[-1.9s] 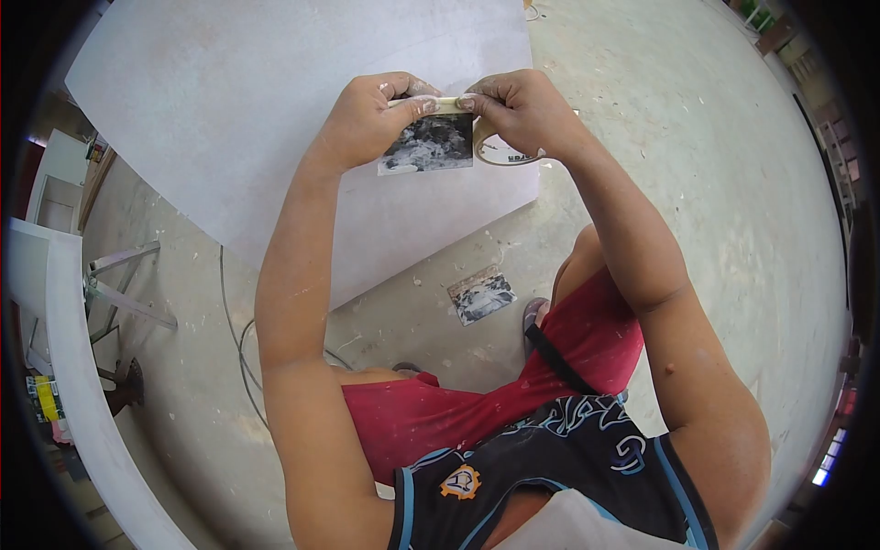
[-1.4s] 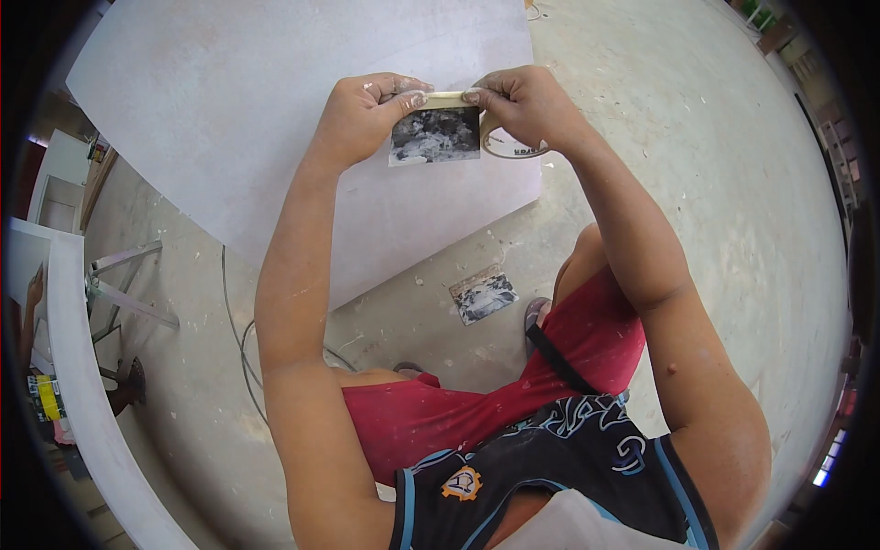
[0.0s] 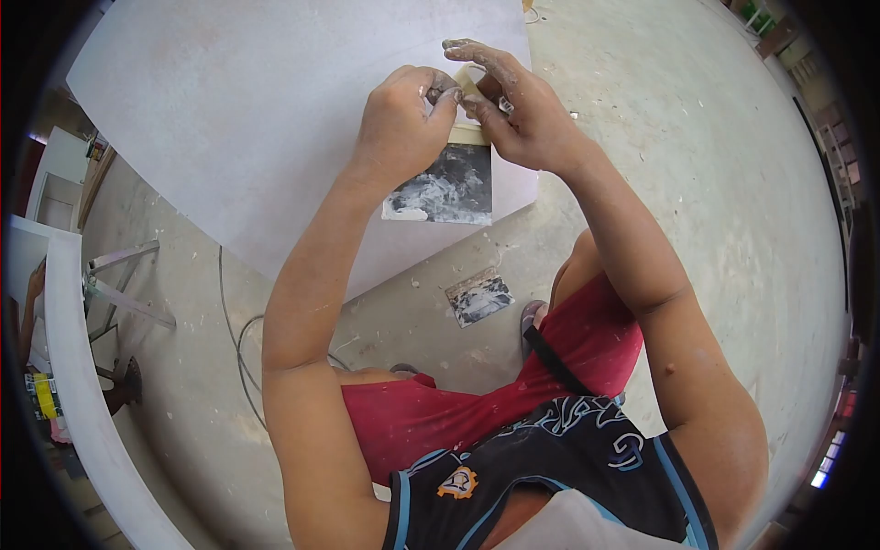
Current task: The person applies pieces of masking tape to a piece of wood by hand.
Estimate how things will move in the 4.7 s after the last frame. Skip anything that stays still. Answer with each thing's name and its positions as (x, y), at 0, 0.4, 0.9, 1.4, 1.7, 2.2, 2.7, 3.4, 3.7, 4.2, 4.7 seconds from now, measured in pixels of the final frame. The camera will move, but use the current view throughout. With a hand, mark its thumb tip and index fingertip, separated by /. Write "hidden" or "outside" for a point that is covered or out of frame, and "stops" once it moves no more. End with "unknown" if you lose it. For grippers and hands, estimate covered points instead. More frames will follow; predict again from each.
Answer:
putty-stained metal scraper blade: (443, 176) (442, 168) (436, 155) (433, 158) (436, 160) (431, 155) (429, 146) (436, 163) (439, 168) (441, 90) (439, 102)
roll of masking tape: (484, 99) (494, 121) (499, 100) (492, 109) (492, 111) (489, 110) (497, 102) (499, 137) (495, 145) (490, 97) (483, 74)
left hand: (448, 93)/(446, 87) (443, 88)/(437, 70) (453, 117)/(447, 100) (447, 116)/(450, 87) (445, 118)/(455, 86) (446, 117)/(450, 75) (435, 111)/(431, 61) (444, 122)/(433, 76) (445, 134)/(430, 80) (452, 93)/(467, 56) (423, 75)/(427, 54)
right hand: (476, 102)/(453, 59) (471, 83)/(459, 84) (482, 106)/(483, 101) (476, 110)/(483, 108) (477, 112)/(483, 105) (476, 113)/(472, 102) (472, 105)/(468, 99) (474, 120)/(457, 108) (474, 124)/(452, 109) (474, 72)/(472, 66) (482, 94)/(480, 73)

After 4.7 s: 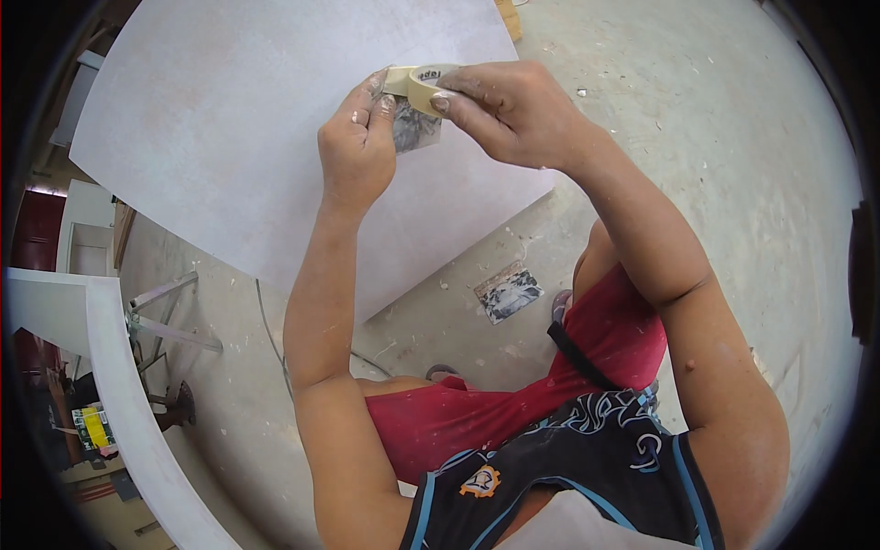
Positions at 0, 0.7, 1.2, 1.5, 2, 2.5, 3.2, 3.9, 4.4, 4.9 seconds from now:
putty-stained metal scraper blade: (411, 121) (422, 110) (399, 103) (408, 105) (429, 106) (431, 110) (435, 127) (437, 159) (393, 107) (398, 96)
roll of masking tape: (437, 89) (480, 56) (492, 66) (480, 60) (500, 55) (491, 54) (484, 128) (437, 102) (363, 67) (362, 72)
left hand: (387, 99)/(389, 75) (384, 98)/(376, 71) (377, 95)/(370, 65) (373, 95)/(356, 60) (382, 93)/(367, 62) (382, 96)/(365, 64) (423, 124)/(424, 76) (421, 129)/(425, 114) (370, 94)/(368, 89) (400, 105)/(397, 72)
right hand: (440, 112)/(436, 89) (461, 64)/(466, 57) (461, 101)/(470, 104) (459, 61)/(462, 53) (467, 59)/(472, 48) (471, 63)/(471, 50) (454, 96)/(456, 95) (446, 72)/(431, 59) (347, 34)/(346, 22) (348, 19)/(342, 23)

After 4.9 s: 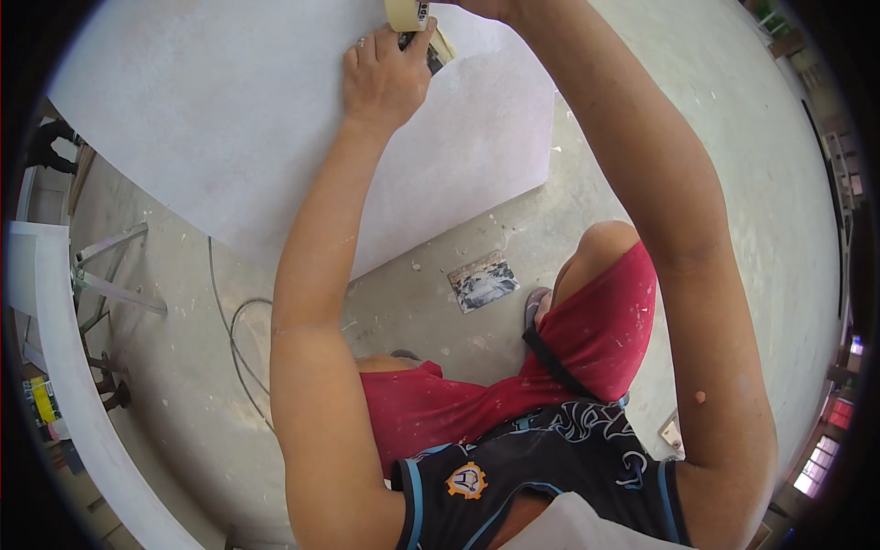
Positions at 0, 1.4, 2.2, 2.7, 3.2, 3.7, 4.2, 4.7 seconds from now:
putty-stained metal scraper blade: (429, 52) (410, 47) (415, 56) (412, 54) (433, 64) (439, 88) (435, 96) (391, 80)
roll of masking tape: (407, 12) (481, 71) (473, 82) (458, 86) (464, 90) (473, 102) (484, 103) (481, 55)
left hand: (427, 63)/(437, 25) (429, 76)/(422, 35) (419, 85)/(427, 25) (423, 81)/(434, 31) (417, 48)/(419, 13) (417, 73)/(415, 27) (434, 86)/(421, 53) (375, 57)/(372, 19)
right hand: outside (457, 39)/(447, 43) (454, 43)/(457, 54) (443, 55)/(451, 57) (456, 50)/(460, 59) (454, 63)/(461, 63) (457, 71)/(460, 74) (461, 52)/(471, 46)

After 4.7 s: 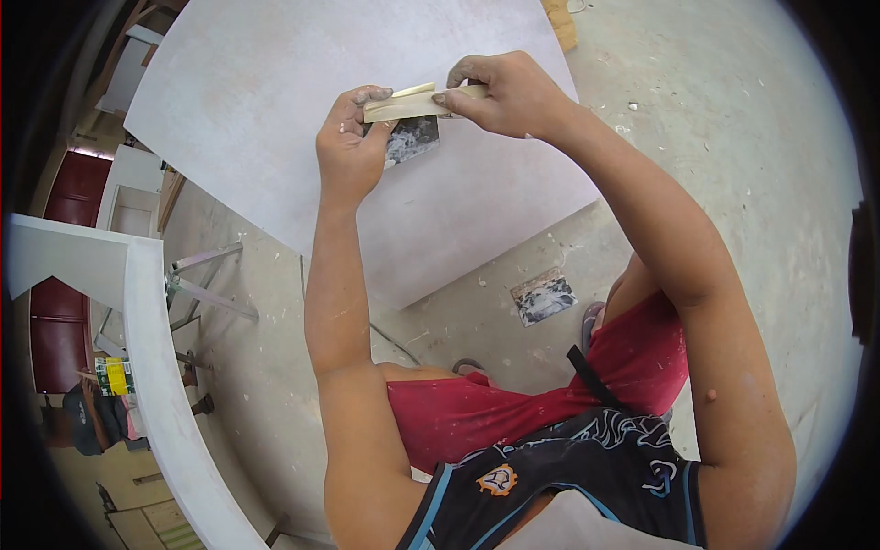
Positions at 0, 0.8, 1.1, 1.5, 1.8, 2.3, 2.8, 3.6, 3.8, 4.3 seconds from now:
putty-stained metal scraper blade: (406, 131) (407, 132) (408, 138) (402, 139) (407, 138) (394, 155) (403, 102) (396, 111) (403, 109) (411, 116)
roll of masking tape: (467, 99) (463, 83) (452, 105) (452, 101) (459, 101) (458, 113) (435, 110) (451, 59) (462, 57) (474, 57)
left hand: (392, 115)/(382, 90) (384, 117)/(366, 89) (392, 106)/(379, 95) (376, 105)/(358, 70) (374, 101)/(349, 66) (383, 109)/(361, 75) (412, 113)/(413, 82) (377, 109)/(366, 75) stops
right hand: (447, 101)/(462, 92) (439, 87)/(436, 74) (439, 97)/(438, 88) (435, 90)/(441, 85) (437, 86)/(451, 85) (434, 101)/(424, 98) (410, 86)/(416, 79) (438, 73)/(453, 66) (439, 62)/(459, 57) (441, 65)/(448, 49)

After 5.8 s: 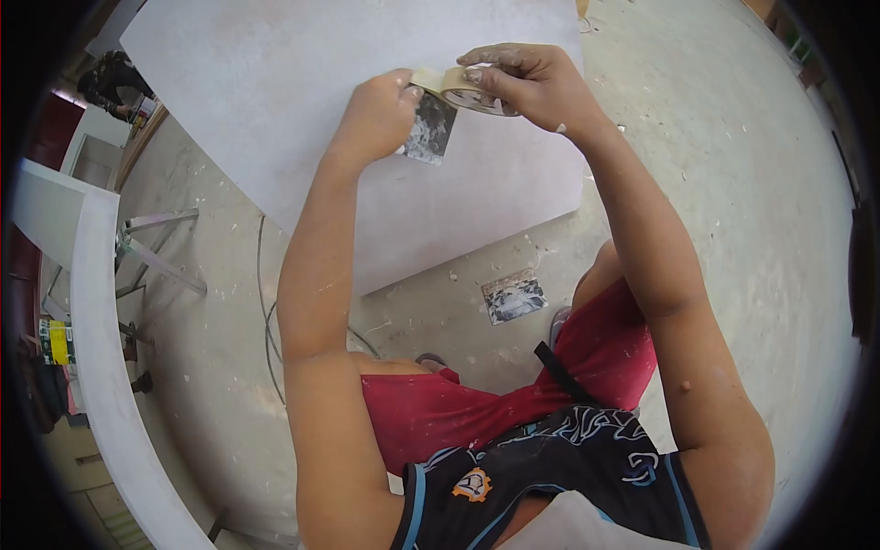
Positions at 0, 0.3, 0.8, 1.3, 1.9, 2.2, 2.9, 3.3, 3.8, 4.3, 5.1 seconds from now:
putty-stained metal scraper blade: (429, 122) (427, 110) (433, 103) (439, 97) (439, 97) (439, 99) (438, 121) (429, 121) (464, 116) (461, 115) (453, 98)
roll of masking tape: (480, 91) (495, 83) (504, 77) (504, 77) (524, 94) (515, 88) (497, 94) (489, 114) (498, 78) (508, 98) (518, 95)
left hand: (413, 92)/(417, 89) (406, 76)/(411, 68) unknown
right hand: (473, 75)/(464, 64) (482, 79)/(485, 70) (481, 70)/(488, 61) (487, 65)/(492, 59) (498, 69)/(500, 63) (498, 71)/(500, 63) (482, 92)/(488, 87) (473, 92)/(476, 88) (481, 88)/(490, 47) (494, 77)/(484, 57) (490, 74)/(498, 70)

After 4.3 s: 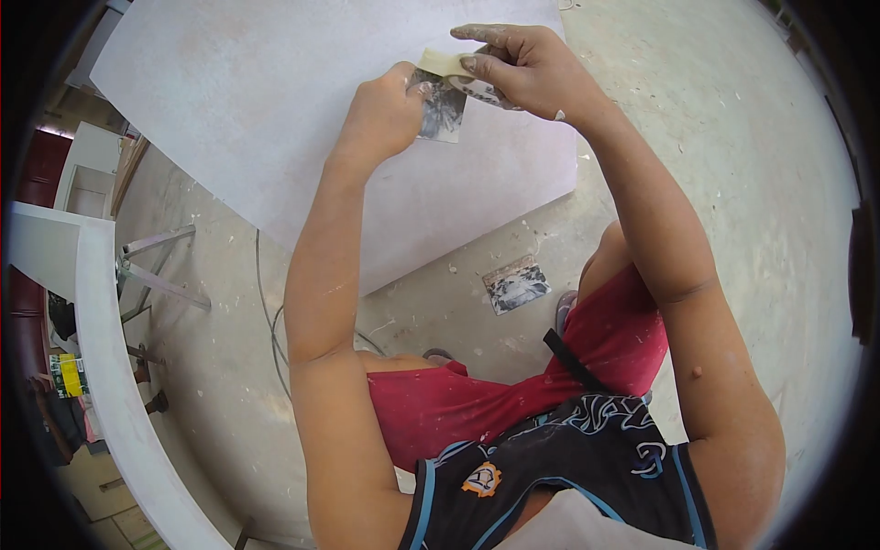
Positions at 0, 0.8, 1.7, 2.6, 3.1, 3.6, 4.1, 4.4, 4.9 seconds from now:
putty-stained metal scraper blade: (440, 107) (428, 91) (410, 129) (419, 101) (434, 105) (441, 143) (456, 148) (473, 131) (510, 142)
roll of masking tape: (485, 85) (498, 81) (475, 103) (481, 71) (503, 91) (478, 79) hidden hidden hidden
left hand: (422, 85)/(414, 85) (400, 68)/(407, 68) (405, 74)/(405, 72) (406, 80)/(405, 66) (408, 80)/(403, 62) (431, 87)/(427, 72) (443, 85)/(449, 91) (444, 60)/(459, 68) (519, 96)/(512, 102)
right hand: (468, 65)/(456, 44) (465, 61)/(474, 56) (448, 94)/(450, 86) (455, 76)/(464, 58) (467, 70)/(470, 69) (477, 98)/(471, 89) (486, 102)/(476, 96) (511, 73)/(510, 60) (532, 94)/(533, 84)

